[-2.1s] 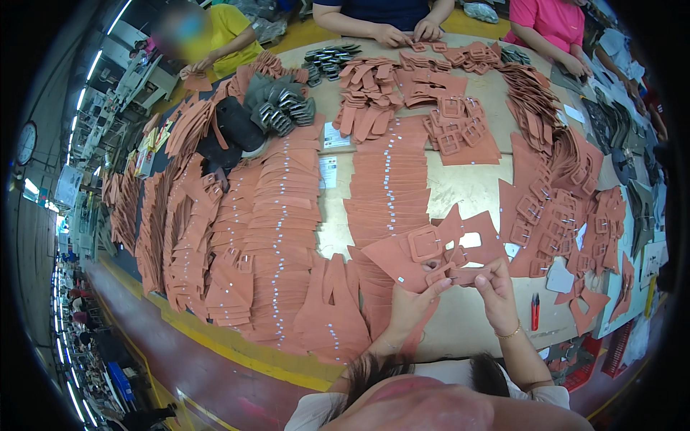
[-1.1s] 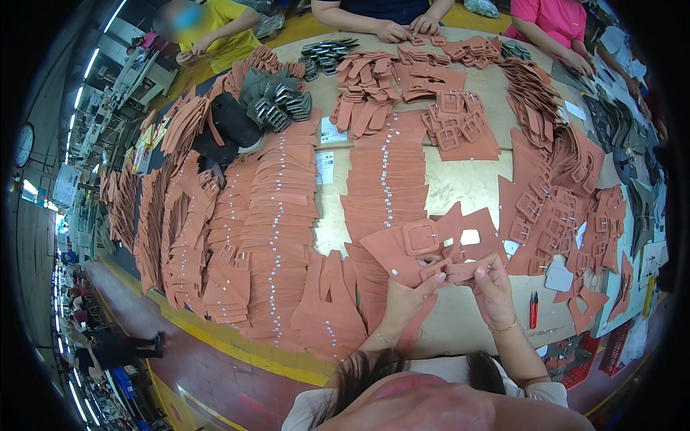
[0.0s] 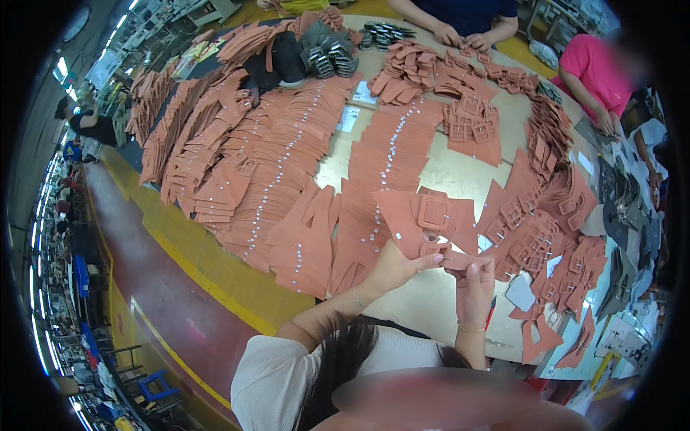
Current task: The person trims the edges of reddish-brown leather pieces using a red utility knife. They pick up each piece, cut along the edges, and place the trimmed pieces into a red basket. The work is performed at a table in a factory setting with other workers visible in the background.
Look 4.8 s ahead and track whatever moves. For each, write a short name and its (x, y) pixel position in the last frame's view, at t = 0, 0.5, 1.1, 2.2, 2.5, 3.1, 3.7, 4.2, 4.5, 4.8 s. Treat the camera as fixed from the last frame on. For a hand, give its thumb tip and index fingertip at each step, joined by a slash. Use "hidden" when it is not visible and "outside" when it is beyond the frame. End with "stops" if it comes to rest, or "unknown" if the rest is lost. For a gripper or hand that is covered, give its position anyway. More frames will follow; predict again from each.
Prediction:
reddish-brown leather upper with two buckles: (425, 232) (436, 246) (434, 251) (433, 235) (441, 243) (430, 275) (426, 277) (421, 271) (410, 271) (413, 280)
left hand: (440, 256)/(437, 236) (446, 273)/(445, 255) (448, 272)/(444, 247) (447, 260)/(446, 249) (447, 272)/(451, 267) (428, 299)/(438, 301) (438, 296)/(442, 301) (437, 296)/(438, 298) (428, 296)/(428, 289) (427, 304)/(427, 298)
right hand: (476, 264)/(473, 262) (485, 282)/(479, 278) (483, 280)/(477, 279) (478, 283)/(470, 271) (456, 284)/(465, 269) (454, 298)/(462, 278) (471, 296)/(463, 289) (458, 281)/(453, 283) (462, 289)/(462, 267) (448, 292)/(451, 292)

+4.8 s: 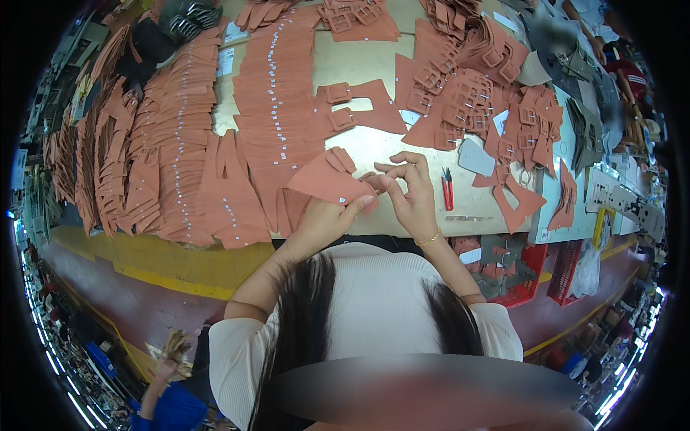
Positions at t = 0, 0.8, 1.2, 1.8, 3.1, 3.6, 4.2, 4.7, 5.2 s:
reddish-brown leather upper with two buckles: (340, 181) (373, 151) (342, 87) (353, 107) (269, 70) (271, 69) (247, 89) (245, 182) (250, 196)
reddish-brown leather upper with two buckles: (356, 107) (356, 107) (356, 107) (356, 107) (256, 79) (258, 76) (230, 91) (207, 186) (209, 209)
white sticker with red arrow: hidden hidden hidden hidden hidden hidden hidden (229, 196) (235, 212)
left hand: (367, 200)/(366, 194) (366, 198)/(374, 169) (369, 230)/(376, 208) (366, 218)/(372, 195) (352, 218)/(356, 195) (351, 210)/(355, 186) (254, 122)/(287, 107) (197, 129)/(219, 86) (207, 131)/(223, 81)
right hand: (384, 179)/(388, 178) (410, 132)/(404, 117) (391, 77)/(386, 73) (383, 98)/(396, 92) (292, 76)/(300, 41) (294, 77)/(302, 39) (272, 92)/(257, 76) (314, 179)/(309, 178) (330, 182)/(327, 194)

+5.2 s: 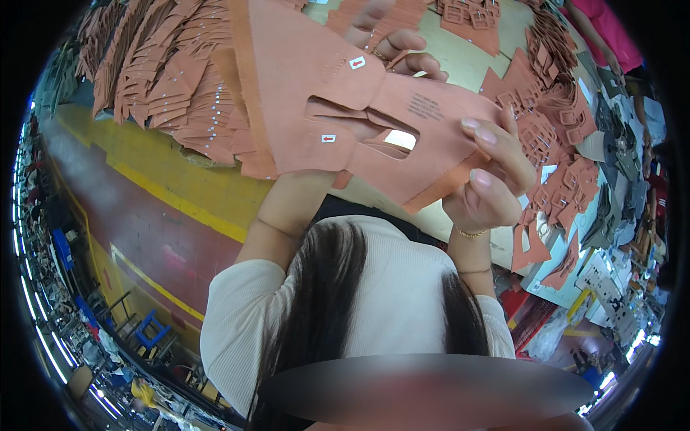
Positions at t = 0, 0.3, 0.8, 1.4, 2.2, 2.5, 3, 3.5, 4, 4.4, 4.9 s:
reddish-brown leather upper with two buckles: (356, 129) (351, 138) (366, 141) (373, 135) (376, 131) (378, 132) (378, 142) (377, 144) (375, 145) (374, 147) (382, 152)
reddish-brown leather upper with two buckles: (364, 119) (365, 127) (381, 127) (386, 119) (394, 114) (402, 120) (399, 134) (385, 137) (382, 125) (390, 144) (398, 150)
white sticker with red arrow: (328, 138) (329, 144) (343, 140) (354, 132) (363, 130) (379, 147) (375, 162) (364, 169) (392, 130) (418, 96) (406, 107)
white sticker with red arrow: (357, 62) (359, 68) (381, 67) hidden hidden hidden (394, 74) (380, 78) (369, 61) (396, 91) (406, 107)
left hand: (337, 36)/(379, 0) (341, 43)/outside (355, 57)/(394, 40) (351, 48)/(372, 64) (355, 55)/(383, 67) (355, 62)/(385, 74) (360, 62)/(393, 73) (358, 65)/(395, 75) (365, 52)/(405, 59) (377, 52)/(417, 58) (386, 57)/(427, 64)
right hand: (440, 157)/(459, 170) (431, 170)/(442, 184) (453, 165)/(455, 175) (447, 198)/(468, 178) (410, 186)/(417, 174) (395, 157)/(400, 140) (385, 163)/(399, 156) (376, 170)/(393, 167) (375, 196)/(386, 183) (440, 98)/(447, 89) (418, 109)/(423, 99)

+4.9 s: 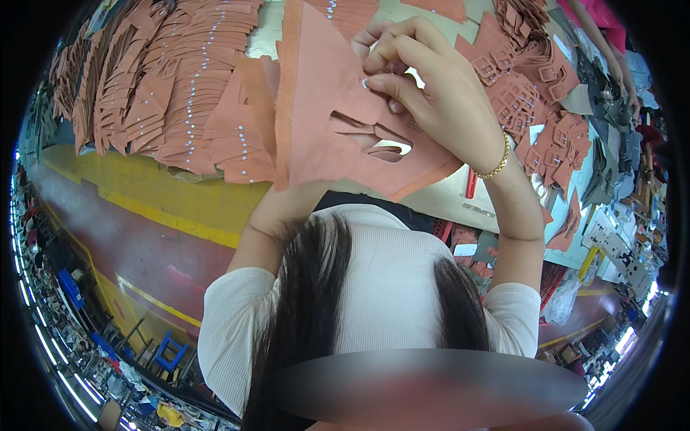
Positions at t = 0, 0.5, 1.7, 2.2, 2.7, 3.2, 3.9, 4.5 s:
reddish-brown leather upper with two buckles: (350, 135) (350, 144) (373, 141) (359, 135) (357, 120) (322, 121) (353, 81) (323, 11)
reddish-brown leather upper with two buckles: (367, 129) (370, 143) (420, 150) (395, 110) (358, 73) (341, 84) (353, 72) (326, 5)
white sticker with red arrow: (365, 83) (374, 102) (454, 62) (441, 46) (460, 98) hidden hidden hidden
white sticker with red arrow: (365, 83) (374, 102) (454, 62) (441, 46) (460, 98) hidden hidden hidden
left hand: (337, 37)/(382, 37) (338, 43)/(383, 44) (412, 126)/(403, 66) (356, 70)/(387, 69) (325, 57)/(356, 51) (299, 87)/(334, 59) (322, 66)/(353, 58) (275, 18)/(297, 25)
right hand: (379, 83)/(382, 71) (383, 98)/(389, 92) (461, 61)/(449, 65) (444, 48)/(437, 53) (467, 101)/(460, 105) (449, 129)/(449, 126) (449, 66)/(440, 66) (404, 4)/(394, 3)

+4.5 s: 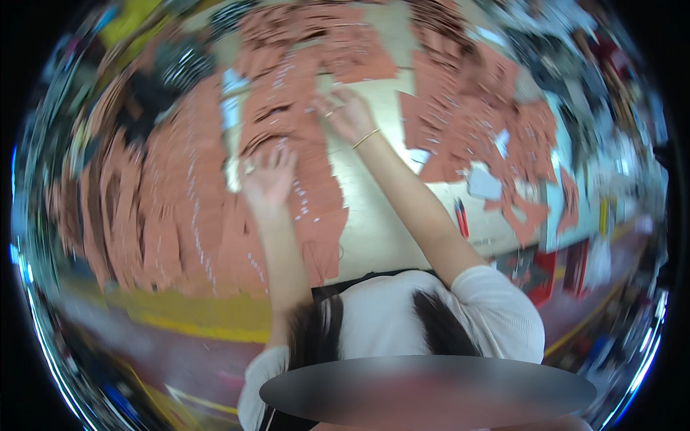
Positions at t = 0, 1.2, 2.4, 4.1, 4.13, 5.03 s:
reddish-brown leather upper with two buckles: (272, 129) (272, 129) (272, 129) (270, 128) (267, 127) (348, 117)
reddish-brown leather upper with two buckles: (272, 119) (272, 119) (272, 119) (270, 117) (266, 116) (342, 104)
slotted reddish-brown leather upper: (520, 215) (520, 215) (517, 208) (560, 206) stops
left hand: (237, 154)/(259, 147) (441, 313)/(465, 282) (439, 318)/(466, 280) (378, 334)/(419, 326) (376, 323)/(413, 312) (303, 157)/(285, 136)
right hand: (339, 89)/(330, 92) (507, 231)/(508, 233) (524, 222)/(531, 227) (292, 141)/(288, 126) (286, 138)/(280, 122) (372, 85)/(348, 75)

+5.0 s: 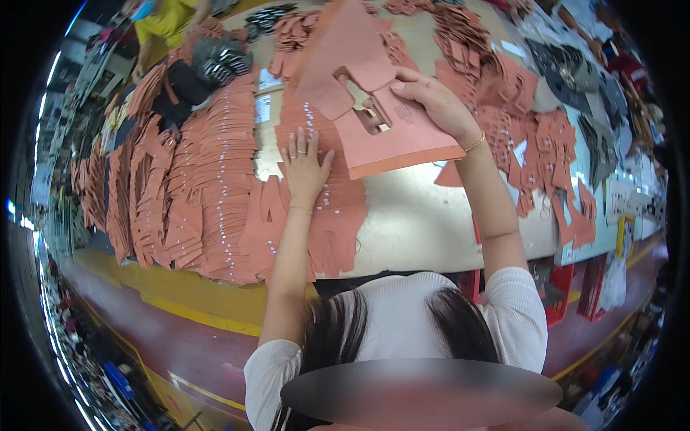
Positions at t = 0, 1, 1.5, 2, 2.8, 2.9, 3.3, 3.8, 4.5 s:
reddish-brown leather upper with two buckles: (368, 108) (480, 178) (428, 204) (468, 226) (578, 158) stops
reddish-brown leather upper with two buckles: (364, 99) (470, 167) (419, 192) (461, 229) (577, 159) stops
small leather piece with one buckle: hidden hidden hidden hidden (546, 172) (546, 172) (535, 172) (499, 175) (416, 210)
left hand: (330, 155)/(314, 133) (318, 151)/(305, 130) (398, 188)/(406, 196) (439, 219)/(440, 216) (422, 228)/(428, 211) (422, 229)/(428, 211) (424, 228)/(429, 211) (424, 201)/(423, 185) (429, 214)/(425, 182)
right hand: (391, 84)/(372, 76) (453, 157)/(437, 137) (412, 213)/(412, 193) (457, 225)/(456, 203) (574, 157)/(577, 152) (572, 156)/(577, 152) (536, 166)/(551, 166) (516, 177)/(527, 172) (469, 222)/(477, 208)

